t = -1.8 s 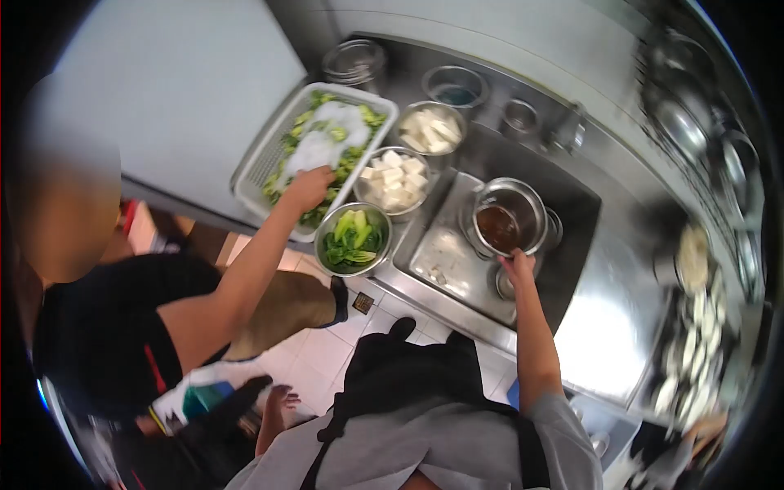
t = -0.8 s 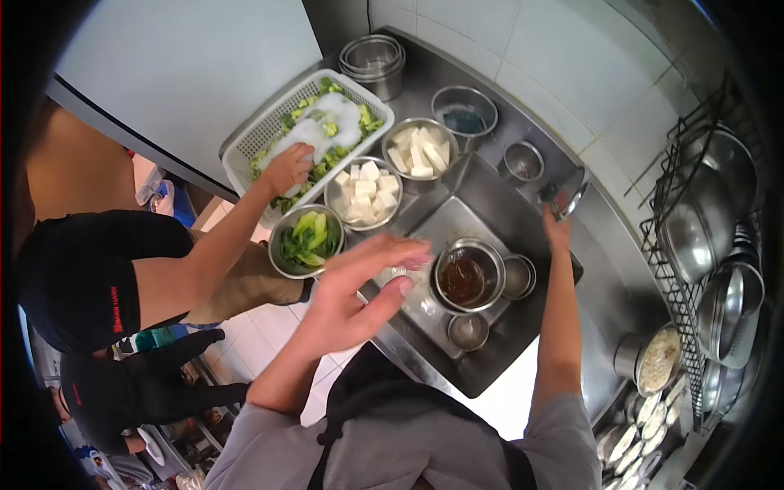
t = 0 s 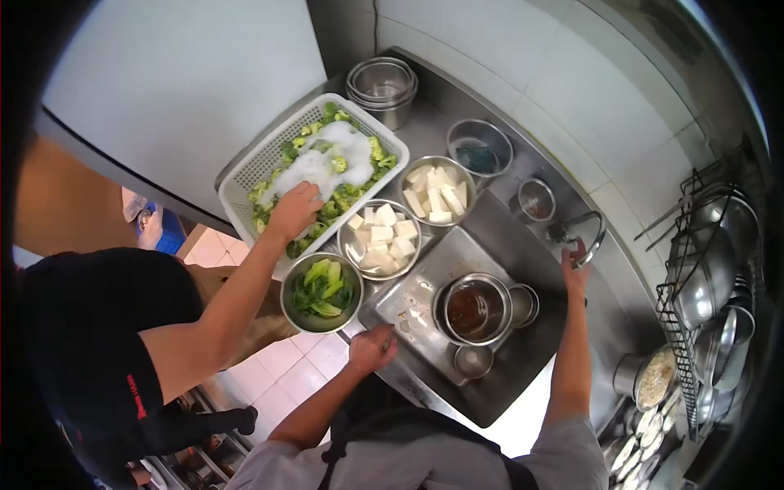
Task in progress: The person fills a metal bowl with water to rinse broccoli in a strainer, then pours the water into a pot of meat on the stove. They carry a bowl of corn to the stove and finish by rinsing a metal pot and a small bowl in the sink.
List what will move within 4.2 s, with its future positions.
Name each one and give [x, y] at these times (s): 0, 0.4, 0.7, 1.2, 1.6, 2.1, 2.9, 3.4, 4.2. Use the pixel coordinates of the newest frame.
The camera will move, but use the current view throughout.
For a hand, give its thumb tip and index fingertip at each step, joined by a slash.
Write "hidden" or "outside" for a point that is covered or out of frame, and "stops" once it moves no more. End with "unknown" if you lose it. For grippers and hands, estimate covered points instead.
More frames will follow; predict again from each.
green scouring pad: [477, 158] [477, 158] [477, 158] [477, 158] [477, 158] [477, 158] [477, 158] [472, 148] [513, 270]
left hand: [393, 342]/[392, 328] [393, 341]/[392, 329] [391, 339]/[392, 327] [392, 338]/[393, 327] [391, 339]/[392, 328] [390, 339]/[392, 328] [389, 338]/[390, 326] [386, 335]/[387, 323] [444, 328]/[441, 321]
right hand: [566, 248]/[576, 239] [575, 237]/[571, 244] [574, 238]/[571, 243] [572, 237]/[567, 244] [569, 238]/[565, 245] [559, 253]/[562, 252] [499, 244]/[502, 249] [474, 162]/[468, 146] [504, 278]/[506, 272]

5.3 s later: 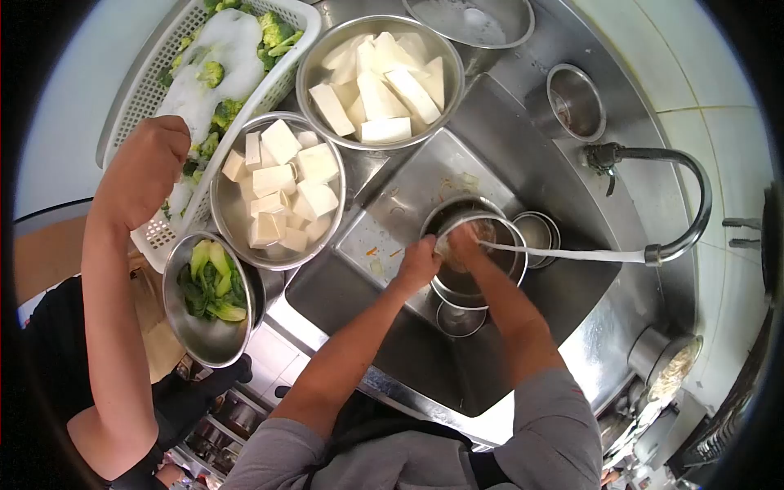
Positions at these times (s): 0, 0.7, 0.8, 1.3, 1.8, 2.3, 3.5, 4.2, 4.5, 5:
steel pot with brown residue: [481, 260] [480, 257] [480, 262] [487, 253] [487, 245] [485, 246] [487, 257] [492, 259] [507, 265] [494, 322]
left hand: [438, 252]/[434, 248] [444, 234]/[442, 231] [445, 235]/[442, 233] [451, 229]/[449, 224] [447, 227]/[445, 223] [454, 220]/[452, 215] [461, 225]/[460, 218] [464, 227]/[461, 224] [490, 238]/[484, 235] [596, 238]/[586, 245]
right hand: [452, 232]/[453, 229] [454, 253]/[457, 248] [438, 250]/[440, 246] [454, 234]/[463, 220] [474, 240]/[476, 228] [470, 241]/[471, 237] [453, 228]/[450, 226] [455, 263]/[463, 252] [471, 299]/[479, 290] [549, 343]/[529, 327]

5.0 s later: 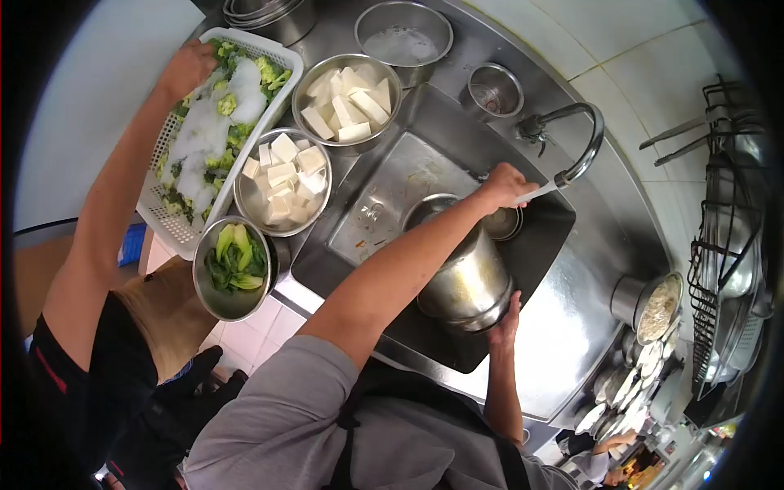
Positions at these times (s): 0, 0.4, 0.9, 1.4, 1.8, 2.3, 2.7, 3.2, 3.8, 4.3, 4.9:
steel pot with brown residue: [467, 279] [462, 280] [464, 224] [450, 223] [450, 223] [448, 223] [448, 223] [448, 223] [448, 223] [452, 226] [450, 219]
green scouring pad: [492, 181] [498, 208] [482, 211] [468, 214] [459, 216] [462, 217] [439, 199] [390, 51] [468, 110] hidden hidden
left hand: [534, 190]/[526, 198] [529, 197]/[531, 194] [399, 232]/[403, 224] [442, 272]/[444, 265] [441, 253]/[445, 247] [382, 283]/[386, 273] [343, 294]/[338, 283] [343, 295]/[337, 282] [411, 275]/[413, 265] [415, 222]/[411, 216] [416, 210]/[414, 209]
right hand: [518, 290]/[499, 280] [515, 295]/[494, 283] [430, 239]/[438, 237] [460, 206]/[479, 196] [464, 210]/[466, 190] [457, 216]/[461, 207] [437, 198]/[442, 184] [389, 62]/[384, 41] [465, 115]/[457, 89] [418, 223]/[418, 218] [436, 230]/[437, 219]

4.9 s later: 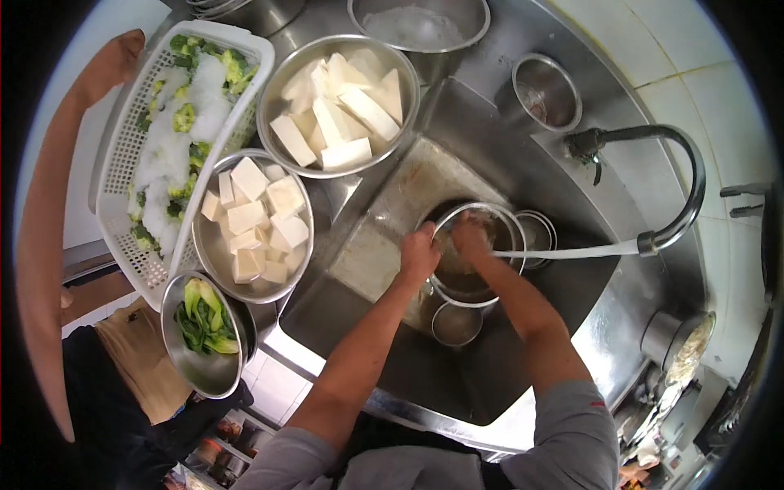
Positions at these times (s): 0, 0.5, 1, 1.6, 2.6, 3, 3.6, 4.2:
steel pot with brown residue: [477, 254] [475, 257] [481, 253] [477, 238] [467, 266] [478, 247] [476, 250] [484, 232]
green scouring pad: hidden hidden [468, 220] [440, 217] hidden hidden hidden [447, 228]
left hand: [434, 241]/[432, 240] [433, 238]/[431, 238] [438, 242]/[433, 236] [431, 238]/[428, 226] [431, 238]/[429, 235] [437, 224]/[438, 219] [442, 214]/[430, 223] [440, 231]/[433, 238]
right hand: [456, 259]/[457, 244] [454, 248]/[454, 236] [461, 217]/[463, 219] [447, 216]/[445, 213] [426, 261]/[427, 254] [448, 228]/[451, 219] [435, 258]/[432, 256] [452, 210]/[455, 206]

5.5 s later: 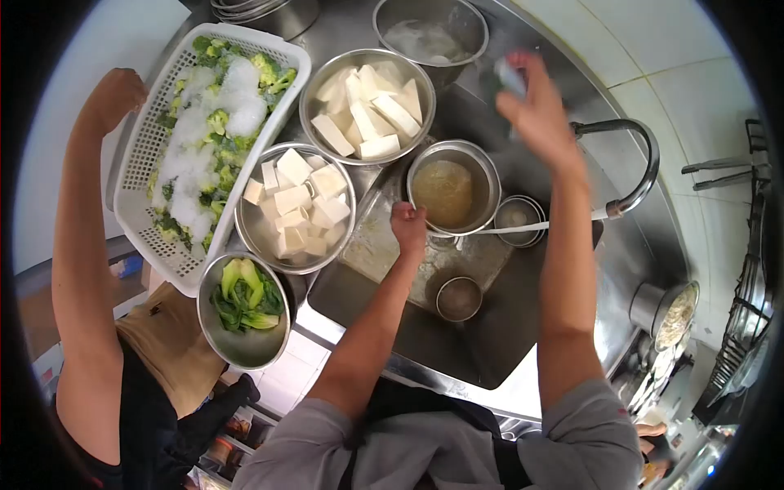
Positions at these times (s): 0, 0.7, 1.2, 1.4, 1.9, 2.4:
steel pot with brown residue: [453, 187] [468, 210] [471, 240] [472, 240] [474, 248] [475, 222]
green scouring pad: [510, 81] [571, 163] [465, 229] [461, 227] [450, 221] [439, 216]
left hand: [426, 211]/[417, 213] [434, 226]/[426, 224] [440, 223]/[443, 215] [444, 217]/[441, 215] [446, 216]/[444, 215] [438, 219]/[430, 230]
right hand: [500, 93]/[502, 67] [571, 172]/[573, 156] [475, 234]/[467, 221] [446, 242]/[445, 235] [436, 245]/[436, 237] [437, 224]/[438, 218]

